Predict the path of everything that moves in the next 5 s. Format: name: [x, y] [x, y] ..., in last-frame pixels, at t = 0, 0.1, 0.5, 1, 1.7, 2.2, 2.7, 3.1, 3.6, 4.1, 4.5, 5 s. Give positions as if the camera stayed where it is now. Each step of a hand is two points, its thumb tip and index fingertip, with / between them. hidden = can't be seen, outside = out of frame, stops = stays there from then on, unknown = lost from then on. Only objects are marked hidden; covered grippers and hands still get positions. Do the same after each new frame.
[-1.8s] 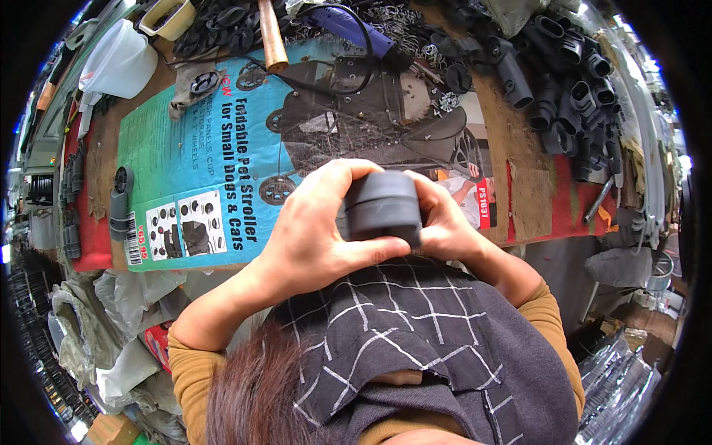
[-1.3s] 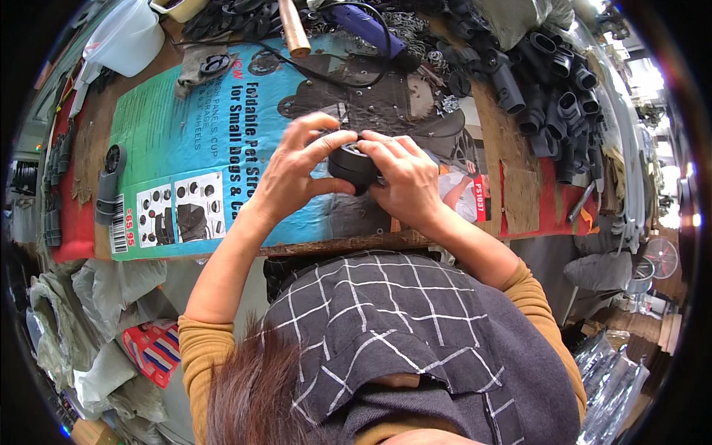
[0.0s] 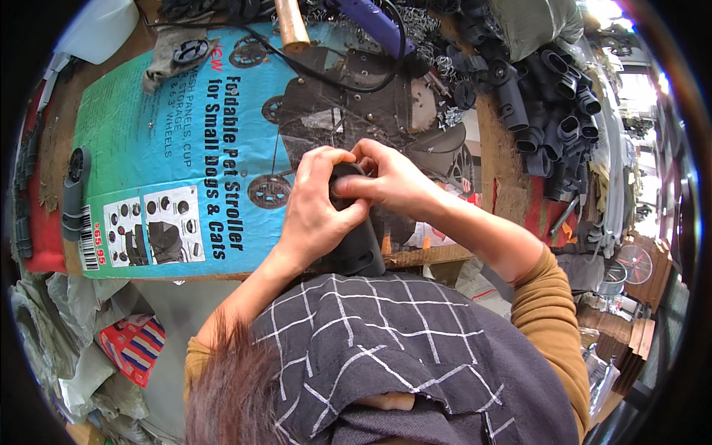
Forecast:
purple electric screwdriver: [376, 22] [376, 22] [376, 22] [376, 22] [376, 22] [376, 22] [376, 22] [368, 16] [497, 73] [545, 158] [533, 191] [503, 227]
dark plastic hinge joint assembly: [354, 217] [352, 215] [358, 210] [364, 209] [373, 201] [373, 203] [374, 204] [375, 203] [375, 208] [375, 211] stops
left hand: [362, 200]/[347, 157] [366, 199]/[349, 158] [371, 196]/[357, 155] [376, 186]/[355, 144] [384, 175]/[366, 142] [387, 172]/[367, 142] [384, 177]/[379, 163] [385, 176]/[380, 170] [387, 174]/[380, 170] [386, 176]/[380, 170] [390, 179]/[380, 166] [379, 180]/[376, 163]
right hand: [345, 179]/[352, 165] [363, 140]/[363, 138] [356, 95]/[361, 92] [362, 174]/[365, 171] [433, 94]/[428, 90] [435, 94]/[432, 87] [382, 167]/[392, 143] [368, 39]/[382, 13] [464, 71]/[482, 54] [600, 191]/[550, 102] [581, 237]/[531, 109] [498, 302]/[527, 137]

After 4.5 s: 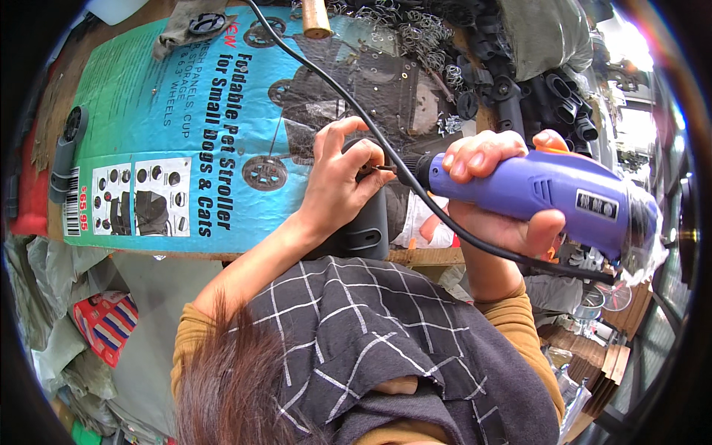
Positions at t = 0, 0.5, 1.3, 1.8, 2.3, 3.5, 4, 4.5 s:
purple electric screwdriver: [534, 191] [512, 216] [473, 164] [390, 6] [387, 18] stops
dark plastic hinge joint assembly: [367, 206] [367, 209] [366, 208] [365, 198] [437, 98] hidden hidden hidden
gray plastic hinge housing: [66, 154] [66, 154] [66, 154] [66, 154] [66, 154] [323, 179] [343, 184] [344, 181]
small metal coil spring: hidden hidden hidden hidden hidden hidden [337, 8] [366, 124]
left hand: [386, 176]/[378, 161] [374, 176]/[374, 158] [379, 171]/[374, 136] [378, 165]/[369, 137] [440, 102]/[427, 64] [335, 159]/[299, 105] [341, 130]/[309, 93] [354, 155]/[335, 109]
right hand: [573, 243]/[536, 121] [492, 298]/[532, 143] [479, 266]/[457, 109] [391, 22]/[407, 17] [434, 133]/[439, 112] [377, 22]/[381, 20] [334, 15]/[341, 10] [359, 134]/[362, 112]

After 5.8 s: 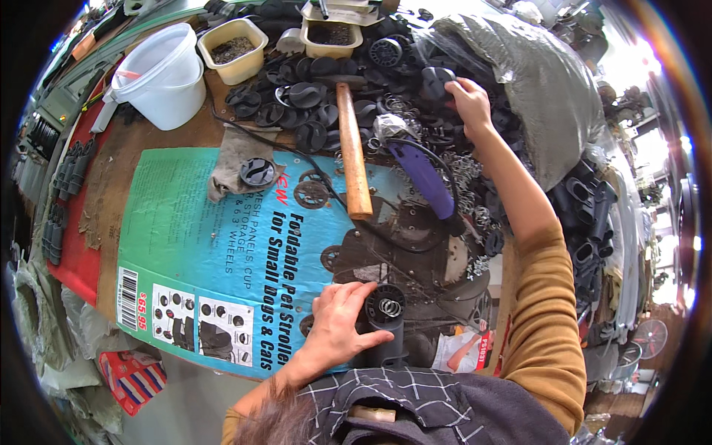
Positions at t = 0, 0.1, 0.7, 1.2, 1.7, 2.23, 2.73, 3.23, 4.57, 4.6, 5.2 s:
gray plastic hinge housing: [384, 323] [388, 333] [398, 442] [381, 385] [393, 365] [428, 385] [472, 430] [456, 432] [422, 363] stops
round black plastic hinge cap: [437, 85] [447, 112] [426, 306] [390, 297] [386, 298] [394, 334] [420, 348] [414, 343] hidden hidden hidden
left hand: [387, 337]/[369, 284] [391, 331]/[372, 277] [398, 321]/[383, 274] [384, 321]/[365, 268] [379, 316]/[367, 284] [410, 333]/[376, 310] [422, 386]/[420, 335] [418, 376]/[413, 329] [399, 321]/[387, 273] [402, 325]/[393, 275] [410, 320]/[402, 284]
right hand: [446, 85]/[449, 82] [465, 116]/[456, 113] [434, 323]/[443, 303] [402, 308]/[399, 282] [394, 313]/[388, 287] [398, 350]/[401, 328] [417, 391]/[413, 341] [411, 363]/[422, 338] [392, 315]/[408, 307] [391, 316]/[407, 310] [444, 237]/[446, 235]

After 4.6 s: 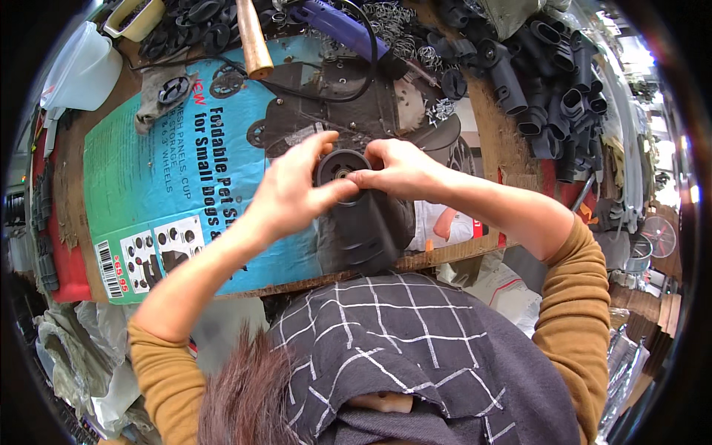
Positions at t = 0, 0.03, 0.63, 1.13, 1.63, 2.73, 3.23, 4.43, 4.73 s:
purple electric screwdriver: [345, 29] [345, 29] [345, 29] [345, 29] [345, 29] [345, 29] [345, 29] [522, 134] [512, 141]
gray plastic hinge housing: [354, 209] [351, 213] [351, 213] [357, 215] [364, 212] [367, 210] [368, 216] stops
left hand: [354, 185]/[329, 137] [359, 190]/[335, 137] [369, 183]/[348, 144] [378, 181]/[352, 144] [383, 179]/[356, 143] [388, 177]/[358, 141] [378, 176]/[370, 167] [378, 173]/[375, 163] [378, 173]/[375, 163]
right hand: [347, 182]/[371, 174] [346, 183]/[371, 178] [387, 85]/[391, 84] [387, 81]/[391, 78] [405, 101]/[405, 96] [424, 152]/[432, 146] [384, 156]/[388, 157] [590, 140]/[528, 71] [582, 153]/[520, 72]

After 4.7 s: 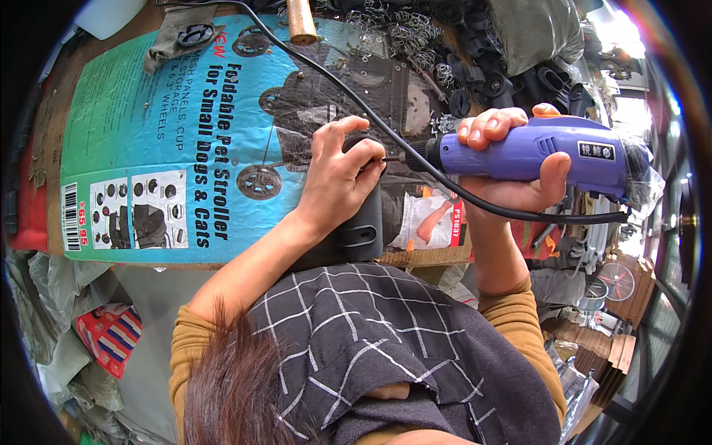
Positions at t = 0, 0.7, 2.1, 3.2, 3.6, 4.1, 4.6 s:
purple electric screwdriver: [532, 152] [511, 187] [380, 23] stops
left hand: [378, 166]/[380, 156] [374, 172]/[374, 149] [359, 146]/[359, 126] [237, 173]/[206, 153] [62, 216]/[47, 221] unknown
right hand: [578, 175]/[541, 105] [524, 230]/[497, 106] [374, 41]/[397, 23] [549, 46]/[558, 38] [121, 169]/[114, 153] [20, 192]/[26, 193] [19, 197]/[25, 190]

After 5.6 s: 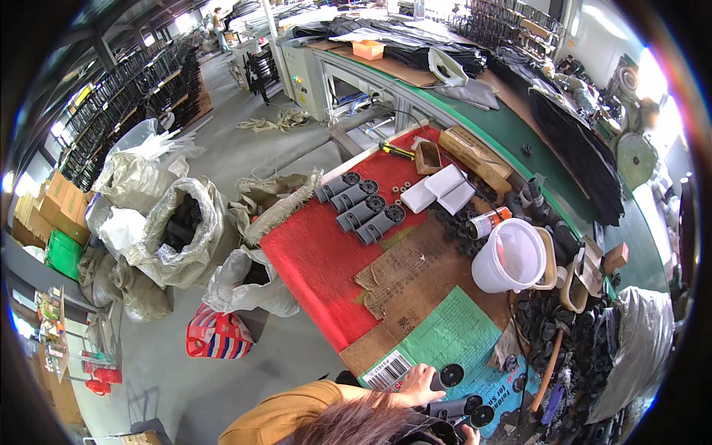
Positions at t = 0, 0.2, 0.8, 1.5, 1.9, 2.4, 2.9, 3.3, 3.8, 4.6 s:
gray plastic hinge housing: [441, 379] [441, 387] hidden hidden hidden hidden [452, 396] stops
gray plastic hinge housing: [337, 186] [337, 186] [337, 186] [340, 186] [372, 233] [426, 367] [405, 348] stops
gray plastic hinge housing: [354, 196] [354, 196] [354, 196] [358, 198] [376, 237] [403, 298] [431, 364] stops
gray plastic hinge housing: [360, 212] [360, 212] [360, 212] [366, 218] [385, 261] [412, 323] [438, 386] [441, 386] [440, 380] [440, 380]
gray plastic hinge housing: [380, 225] [380, 225] [380, 225] [381, 214] [397, 240] [444, 390] [461, 408] [397, 352] [402, 331] [430, 372]
left hand: [442, 394]/[432, 370] [439, 393]/[434, 368] [340, 237]/[330, 222] [348, 192]/[341, 193] [376, 245]/[369, 234] [422, 386]/[415, 363] [402, 359]/[392, 333] [393, 349]/[386, 341] [390, 336]/[384, 311] outside/[466, 431]
right hand: [471, 413]/[470, 410] [471, 426]/[477, 426] [382, 250]/[384, 256] [377, 215]/[380, 220] [396, 248]/[395, 243] [437, 400]/[443, 389] [437, 416]/[445, 408] [406, 397]/[427, 383] [419, 405]/[432, 395] outside

